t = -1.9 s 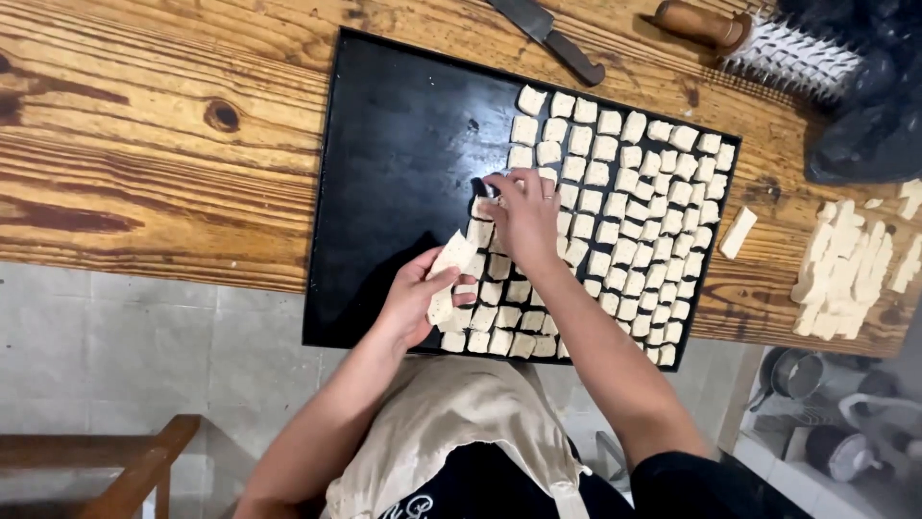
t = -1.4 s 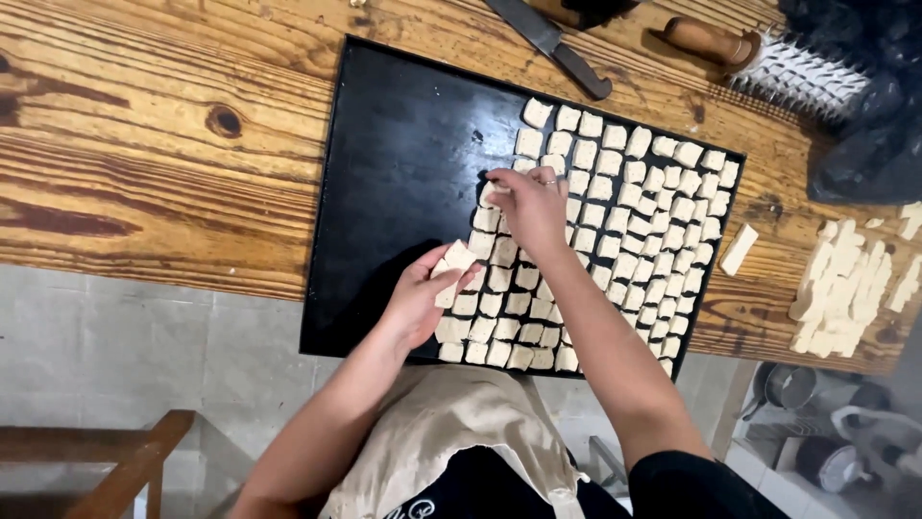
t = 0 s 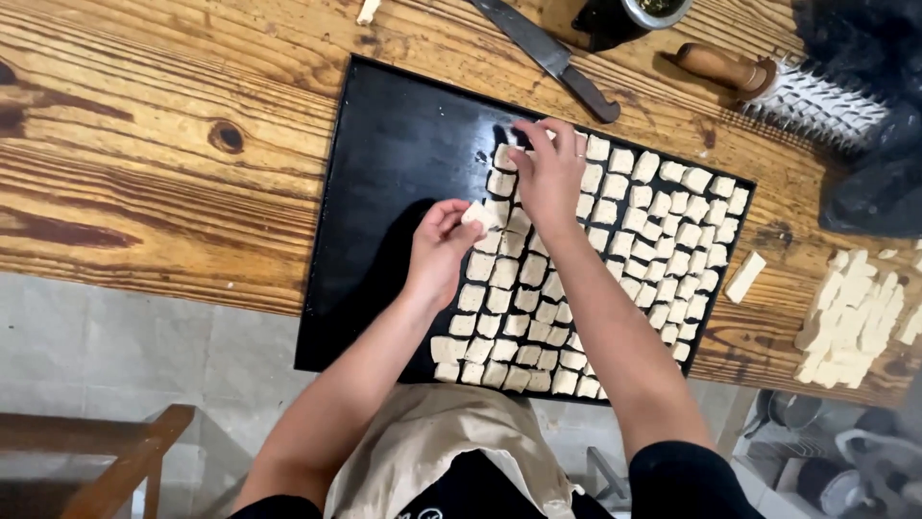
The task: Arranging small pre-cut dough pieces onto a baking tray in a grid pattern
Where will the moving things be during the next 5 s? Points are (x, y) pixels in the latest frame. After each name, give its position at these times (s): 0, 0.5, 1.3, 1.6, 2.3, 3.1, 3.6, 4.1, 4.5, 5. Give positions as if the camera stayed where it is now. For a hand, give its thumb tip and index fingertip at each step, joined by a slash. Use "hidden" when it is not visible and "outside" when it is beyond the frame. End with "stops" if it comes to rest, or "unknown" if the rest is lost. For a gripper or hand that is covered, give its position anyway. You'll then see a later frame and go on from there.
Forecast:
pale dough strip: (480, 219) (518, 127) stops
short dough strip: (745, 277) (745, 277) (750, 268) (686, 307) (371, 379) (389, 356) (384, 357) (393, 353) (416, 350) (416, 328)
left hand: (479, 224)/(467, 207) (438, 256)/(434, 236) (417, 308)/(425, 302) (516, 334)/(528, 311) (376, 387)/(375, 366) (395, 374)/(387, 347) (389, 372)/(382, 346) (394, 367)/(393, 340) (419, 363)/(408, 336) (415, 336)/(406, 315)
right hand: (504, 152)/(512, 133) (519, 123)/(526, 117) (736, 266)/(763, 258) (709, 298)/(695, 284) (417, 347)/(417, 331) (433, 365)/(438, 349) (432, 348)/(437, 324) (424, 346)/(425, 321) (421, 339)/(417, 328) (429, 318)/(432, 300)

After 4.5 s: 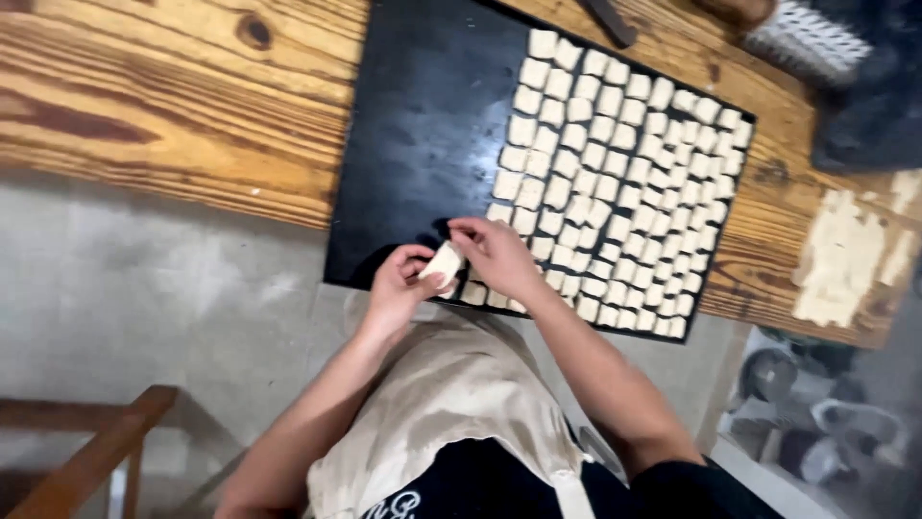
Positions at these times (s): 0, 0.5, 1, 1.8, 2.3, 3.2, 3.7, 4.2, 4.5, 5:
short dough strip: (442, 264) (442, 244) (478, 197) hidden hidden hidden hidden hidden hidden hidden
pale dough strip: hidden hidden hidden hidden (827, 271) (591, 271) (453, 241) (465, 212) (466, 189) (489, 131)
left hand: (444, 280)/(431, 255) (441, 250)/(430, 231) (451, 231)/(438, 217) (453, 264)/(428, 251) (695, 284)/(680, 266) (619, 274)/(620, 265) (461, 255)/(454, 232) (476, 219)/(461, 201) (467, 192)/(456, 179) (483, 156)/(466, 128)
right hand: (454, 240)/(448, 232) (458, 227)/(461, 208) (468, 200)/(473, 188) (762, 250)/(785, 249) (841, 284)/(849, 278) (645, 221)/(639, 212) (475, 175)/(476, 149) (490, 144)/(487, 137) (481, 133)/(484, 124) (488, 116)/(488, 104)

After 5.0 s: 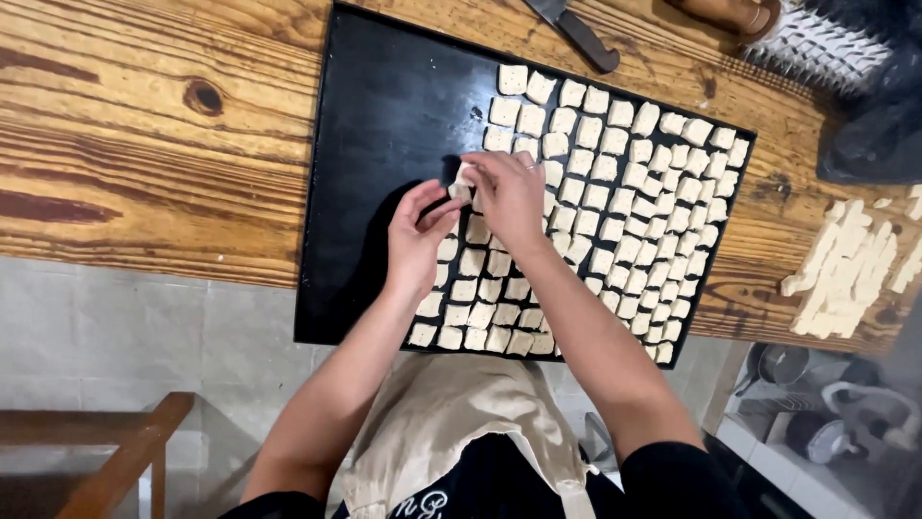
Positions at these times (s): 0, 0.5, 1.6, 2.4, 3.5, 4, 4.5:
pale dough strip: (464, 180) (459, 158) (459, 158) (459, 158) (459, 158) hidden hidden
long dough strip: (812, 261) (812, 261) (713, 297) (589, 260) (438, 238) (431, 233) (419, 218)
left hand: (455, 213)/(437, 184) (420, 256)/(417, 224) (813, 287)/(794, 285) (642, 287)/(640, 264) (447, 233)/(449, 213) (430, 217)/(432, 203) (403, 226)/(411, 195)
right hand: (457, 174)/(457, 161) (531, 172)/(538, 139) (797, 318)/(771, 306) (660, 257)/(648, 245) (458, 136)/(459, 126) (428, 178)/(412, 166) (459, 63)/(466, 53)

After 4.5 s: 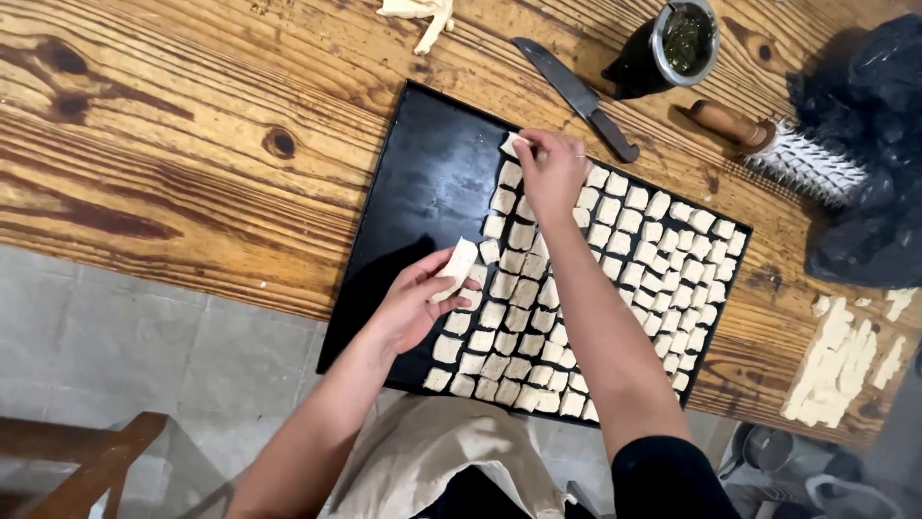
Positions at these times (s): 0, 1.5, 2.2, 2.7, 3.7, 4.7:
long dough strip: (455, 270) (398, 424) (400, 395) (408, 403) hidden hidden
left hand: (456, 278)/(464, 251) (404, 393)/(399, 372) (410, 371)/(400, 354) (406, 378)/(390, 370) (449, 349)/(442, 343) (655, 404)/(642, 394)
right hand: (515, 144)/(522, 136) (409, 377)/(408, 366) (425, 352)/(418, 334) (441, 327)/(441, 322) (727, 376)/(748, 378) (870, 392)/(853, 397)

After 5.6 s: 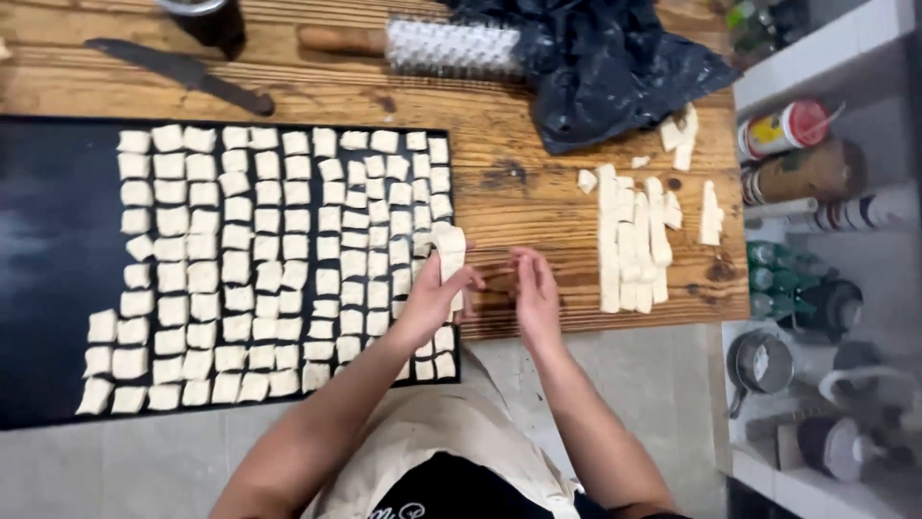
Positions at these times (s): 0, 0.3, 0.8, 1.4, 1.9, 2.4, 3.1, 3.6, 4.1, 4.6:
long dough strip: (451, 262) (329, 293) (74, 364) (60, 360) (46, 352) (65, 326) (50, 321) (40, 289) (44, 280) (44, 246)
left hand: (470, 266)/(470, 263) (331, 335)/(338, 320) (40, 377)/(80, 367) (56, 362)/(61, 336) (43, 347)/(47, 327) (61, 335)/(68, 318) (47, 307)/(61, 292) (42, 299)/(50, 278) (37, 289)/(40, 269) (32, 256)/(40, 240)
right hand: (527, 255)/(509, 248) (342, 255)/(336, 242) (119, 303)/(106, 291) (105, 250)/(106, 234) (45, 282)/(53, 266) (67, 272)/(75, 258) (63, 241)/(74, 230) (34, 250)/(43, 237) (84, 208)/(73, 194) (25, 206)/(36, 188)

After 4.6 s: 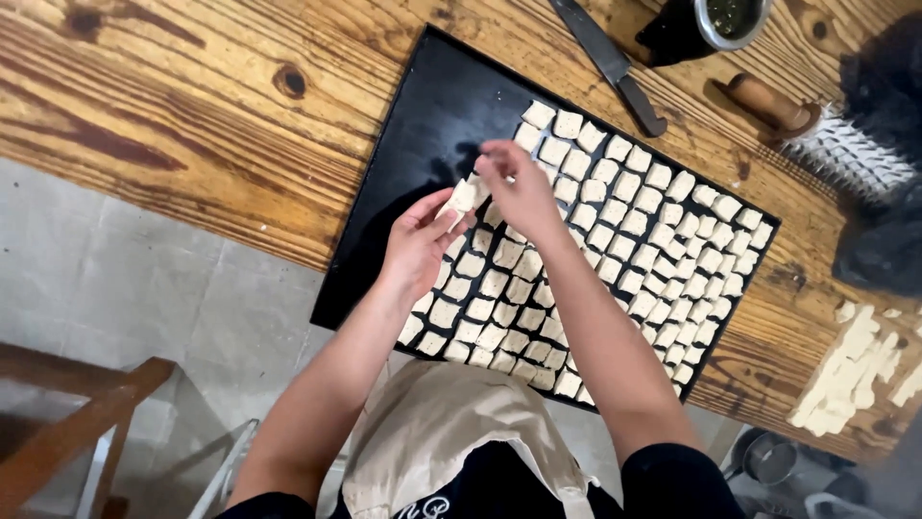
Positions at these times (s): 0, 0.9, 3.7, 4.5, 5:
long dough strip: (461, 202) (503, 116) hidden hidden hidden
left hand: (456, 212)/(452, 191) (469, 185)/(460, 156) (355, 361)/(359, 353) (312, 316)/(321, 311) (305, 317)/(311, 310)
right hand: (477, 166)/(485, 148) (496, 111)/(501, 106) (700, 277)/(706, 261) (579, 161)/(584, 148) (517, 81)/(512, 79)

